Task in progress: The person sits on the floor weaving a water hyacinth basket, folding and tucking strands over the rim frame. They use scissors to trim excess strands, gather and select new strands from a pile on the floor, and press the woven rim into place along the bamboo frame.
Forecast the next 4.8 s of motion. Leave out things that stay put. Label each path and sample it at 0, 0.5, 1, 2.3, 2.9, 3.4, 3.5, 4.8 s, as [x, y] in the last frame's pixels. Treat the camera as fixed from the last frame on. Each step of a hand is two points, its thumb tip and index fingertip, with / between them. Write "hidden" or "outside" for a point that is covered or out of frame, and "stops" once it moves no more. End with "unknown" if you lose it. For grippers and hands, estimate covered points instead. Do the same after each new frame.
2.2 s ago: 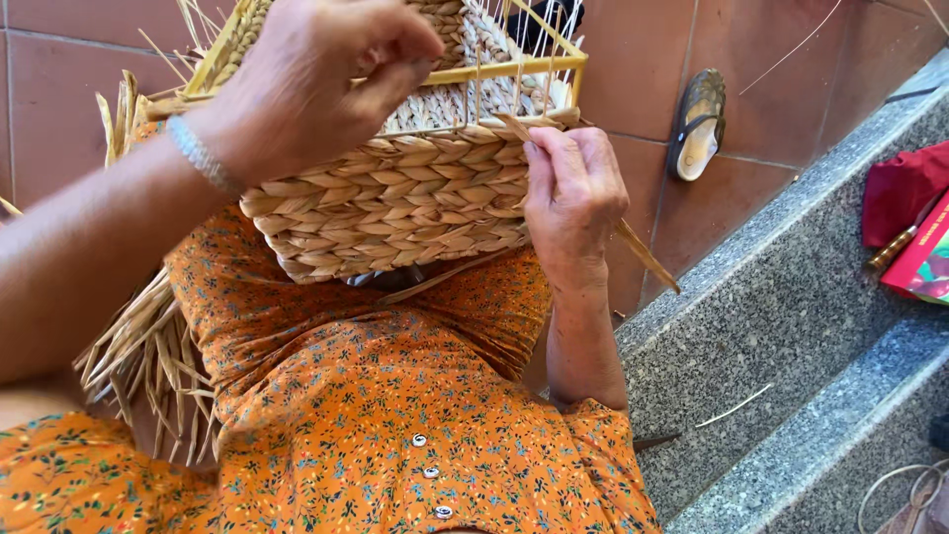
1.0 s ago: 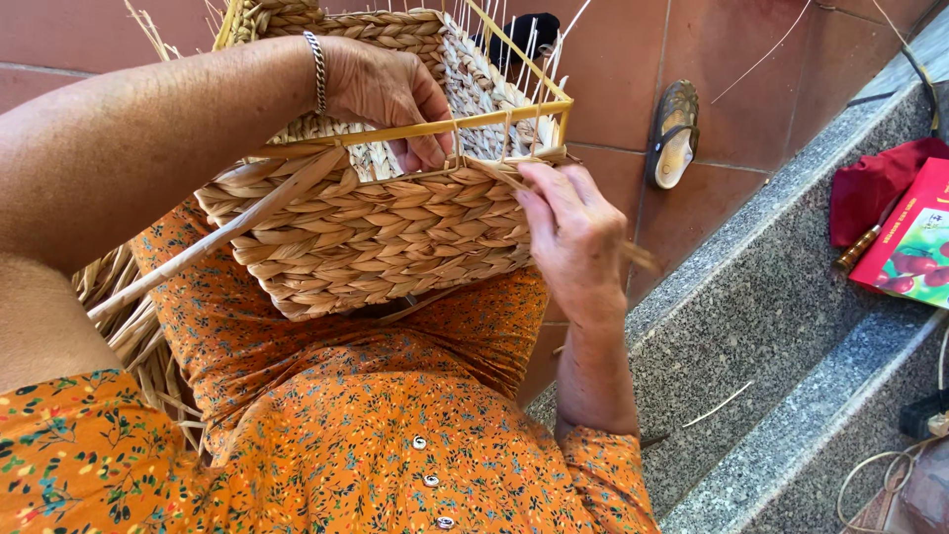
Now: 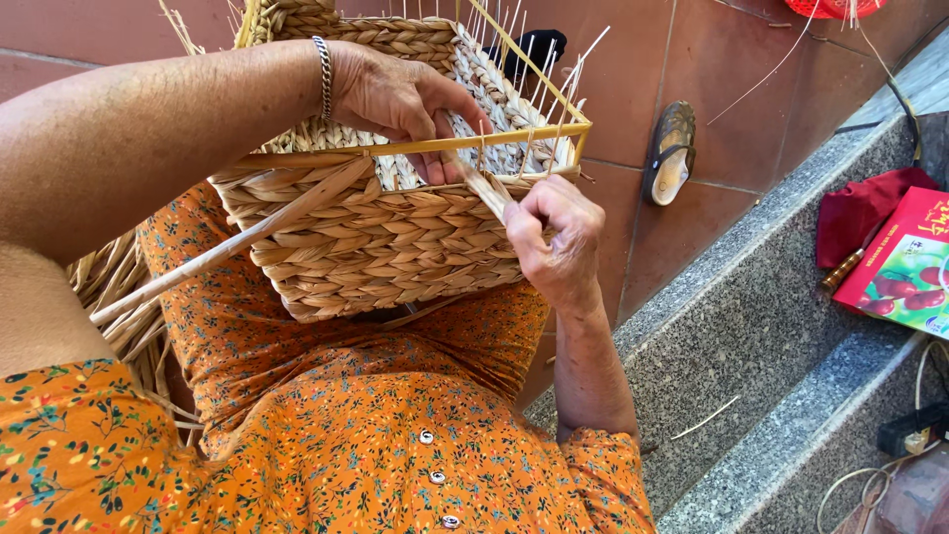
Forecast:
short water hyacinth strand: [494, 196] [478, 160] [474, 161] [472, 159] [468, 158] [462, 159] [461, 158] [470, 164]
left hand: [439, 157]/[482, 140] [456, 145]/[462, 126] [451, 152]/[466, 158] [457, 140]/[461, 129] [448, 169]/[458, 155] [436, 171]/[454, 157] [436, 163]/[456, 153] [438, 173]/[448, 162]
right hand: [516, 200]/[529, 223] [500, 148]/[504, 173] [479, 146]/[493, 158] [455, 194]/[492, 147] stops

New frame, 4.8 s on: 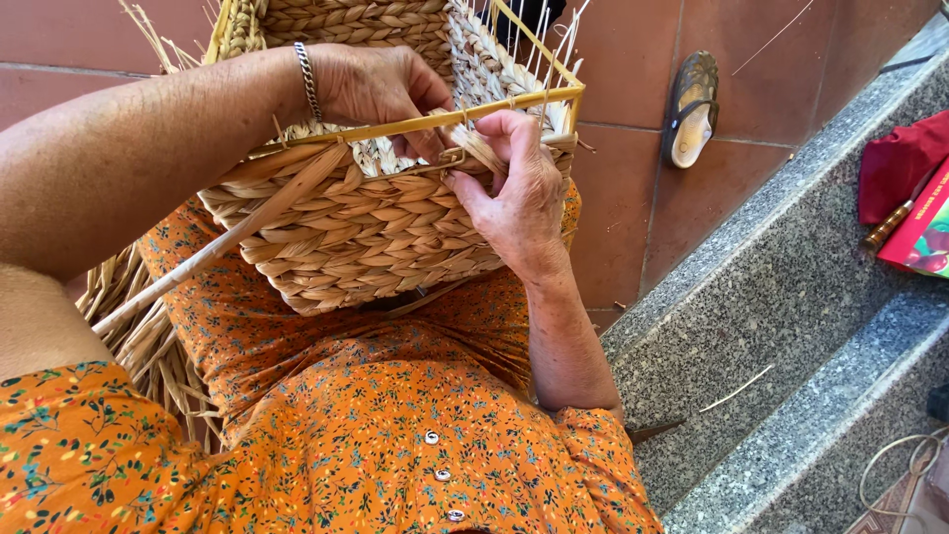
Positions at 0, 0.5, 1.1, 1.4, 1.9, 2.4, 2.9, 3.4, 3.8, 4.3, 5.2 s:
woven water hyacinth basket: [389, 156] [385, 157] [388, 156] [388, 157] [381, 154] [389, 156] [383, 140] [372, 145] stops
short water hyacinth strand: [469, 144] [464, 146] [448, 190] [445, 206] [440, 213] [446, 214] [443, 227] [447, 235] [445, 237] [441, 247] [385, 263]
left hand: [437, 156]/[447, 143] [443, 159]/[444, 160] [444, 162]/[455, 151] [438, 166]/[453, 154] [431, 160]/[452, 149] [432, 172]/[461, 161] [390, 162]/[399, 140] [424, 166]/[432, 150] [430, 170]/[425, 159] [427, 183]/[433, 156] [417, 215]/[425, 179]
right hand: [448, 174]/[490, 128] [454, 184]/[496, 152] [461, 222]/[469, 229] [461, 266]/[466, 271] [443, 281]/[458, 251] [443, 225]/[460, 240] [440, 221]/[453, 231] [441, 219]/[449, 230] [441, 235]/[455, 245] [437, 251]/[448, 264] [456, 207]/[458, 181]

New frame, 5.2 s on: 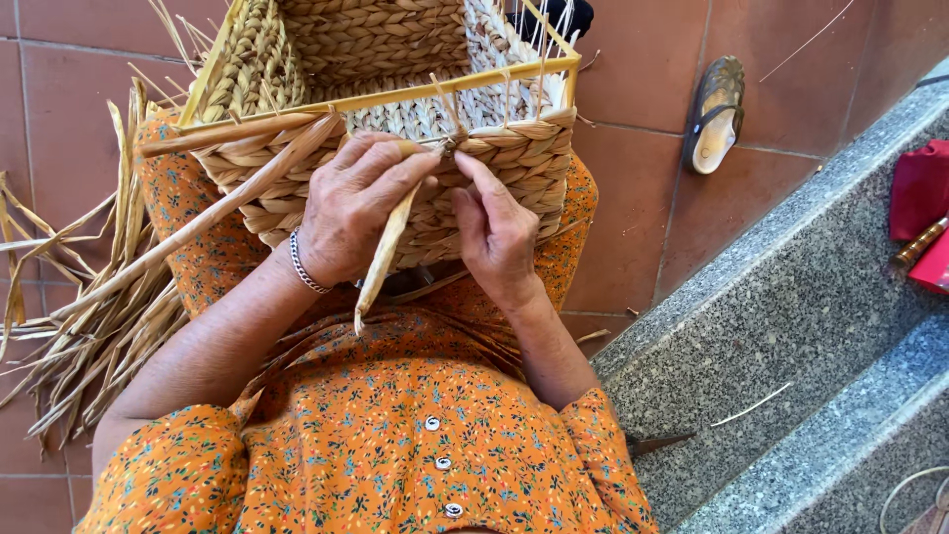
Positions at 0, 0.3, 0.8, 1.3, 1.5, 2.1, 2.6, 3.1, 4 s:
woven water hyacinth basket: [385, 122] [385, 126] [383, 128] [381, 125] [382, 120] [391, 133] [394, 136] [405, 146] [400, 144]
short water hyacinth strand: [389, 240] [414, 250] [423, 250] [423, 209] [425, 148] [403, 59] [457, 87] [451, 111] [437, 98]
left hand: [423, 195]/[433, 157] [421, 224]/[441, 182] [429, 227]/[447, 186] [432, 169]/[441, 140] [440, 133]/[434, 104] [357, 24]/[343, 9] [424, 129]/[442, 114] [437, 86]/[437, 114] [421, 82]/[434, 55]
right hand: [464, 189]/[466, 162] [457, 179]/[455, 145] [464, 179]/[449, 140] [469, 182]/[453, 140] [474, 170]/[474, 127] [463, 166]/[438, 124] [463, 170]/[449, 127] [486, 196]/[466, 163] [472, 203]/[447, 167]

